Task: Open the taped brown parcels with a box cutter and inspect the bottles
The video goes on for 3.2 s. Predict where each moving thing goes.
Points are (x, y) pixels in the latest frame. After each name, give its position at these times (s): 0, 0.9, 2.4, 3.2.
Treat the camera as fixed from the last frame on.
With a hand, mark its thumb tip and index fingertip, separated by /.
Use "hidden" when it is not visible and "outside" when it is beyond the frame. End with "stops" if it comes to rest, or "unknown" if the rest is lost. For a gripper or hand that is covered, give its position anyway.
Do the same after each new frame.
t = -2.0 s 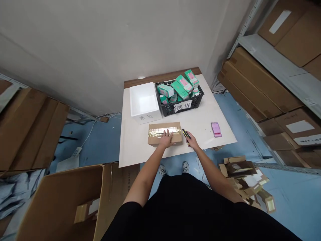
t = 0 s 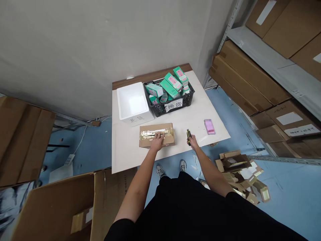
yellow and black box cutter: (189, 137) (187, 136) (184, 132) (182, 131)
right hand: (186, 134)/(189, 136) (186, 140)/(188, 137) (185, 132)/(186, 133) (183, 132)/(183, 132)

